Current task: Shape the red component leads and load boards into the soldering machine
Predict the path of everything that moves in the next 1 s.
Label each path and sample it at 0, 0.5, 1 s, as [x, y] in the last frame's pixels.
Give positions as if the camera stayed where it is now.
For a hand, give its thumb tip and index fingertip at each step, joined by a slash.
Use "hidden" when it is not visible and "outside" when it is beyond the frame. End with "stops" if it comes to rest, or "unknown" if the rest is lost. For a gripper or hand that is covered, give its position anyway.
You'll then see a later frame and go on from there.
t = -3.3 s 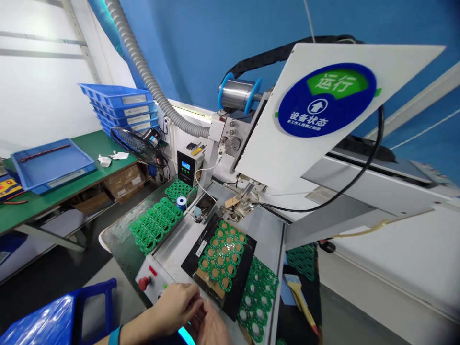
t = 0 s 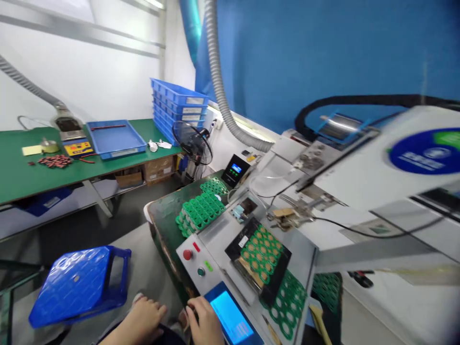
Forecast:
right hand: [189, 307]/[183, 307] [157, 258]/[160, 250] [215, 210]/[210, 211]

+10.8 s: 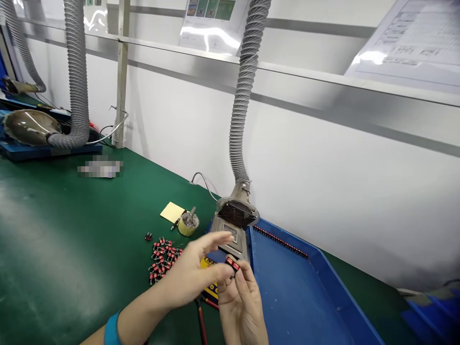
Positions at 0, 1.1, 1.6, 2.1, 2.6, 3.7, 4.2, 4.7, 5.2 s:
small bunch of red and black components: [231, 263] [228, 275] [219, 271] [218, 274] [212, 266] [212, 266] [215, 273] [215, 278] [212, 275]
left hand: [232, 261]/[231, 236] [242, 293]/[247, 270] [234, 276]/[238, 282] [234, 276]/[233, 293] [230, 268]/[230, 283] [231, 269]/[230, 283] [233, 278]/[234, 292] [231, 279]/[231, 297] [230, 274]/[231, 289]
right hand: [235, 269]/[236, 263] [241, 271]/[232, 281] [237, 275]/[234, 285] [251, 274]/[243, 292] [237, 280]/[236, 272] [233, 288]/[231, 299] [238, 283]/[232, 280] [242, 274]/[235, 291] [236, 283]/[234, 274]

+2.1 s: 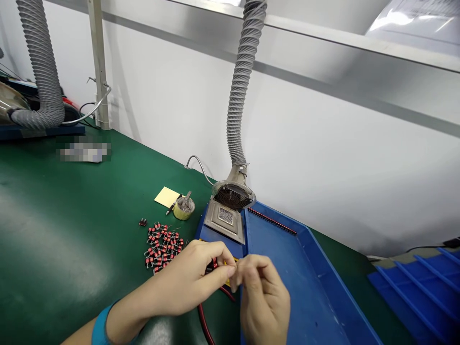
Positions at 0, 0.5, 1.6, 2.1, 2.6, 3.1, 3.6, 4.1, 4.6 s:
small bunch of red and black components: [216, 263] [209, 256] [209, 256] [213, 262] [212, 267] [210, 264] hidden hidden hidden
left hand: [233, 264]/[232, 282] [229, 257]/[229, 272] [230, 257]/[229, 273] [232, 267]/[233, 281] [229, 267]/[230, 285] [229, 263]/[230, 278] [227, 265]/[230, 280] [230, 270]/[229, 286] [232, 272]/[230, 287]
right hand: [250, 261]/[242, 279] [236, 267]/[235, 260] [231, 276]/[230, 288] [237, 270]/[231, 269] [242, 262]/[234, 279] [235, 271]/[234, 263] [250, 267]/[242, 283] [250, 264]/[239, 290] [243, 267]/[236, 291]

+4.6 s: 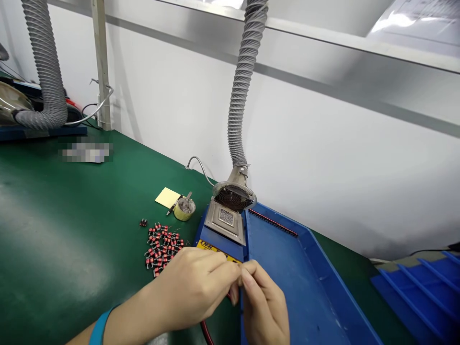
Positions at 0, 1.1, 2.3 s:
left hand: [232, 273]/[230, 289] [233, 275]/[230, 295] [233, 262]/[237, 252]
right hand: [244, 268]/[236, 292] [247, 266]/[238, 296] [226, 263]/[226, 250]

